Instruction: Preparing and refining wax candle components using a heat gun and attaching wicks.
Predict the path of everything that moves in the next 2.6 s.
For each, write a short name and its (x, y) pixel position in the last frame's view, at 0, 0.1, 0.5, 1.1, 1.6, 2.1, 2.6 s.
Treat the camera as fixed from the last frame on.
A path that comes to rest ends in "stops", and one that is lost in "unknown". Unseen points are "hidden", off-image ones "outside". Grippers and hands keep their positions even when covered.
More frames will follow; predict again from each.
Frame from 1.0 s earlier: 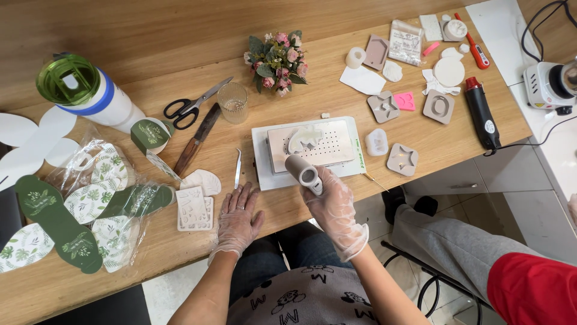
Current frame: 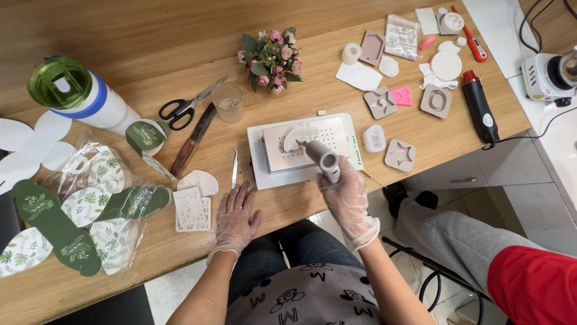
small gray handheld heat gun: (324, 158) (315, 160) (311, 160) (314, 160) (330, 155) (331, 154) (316, 162)

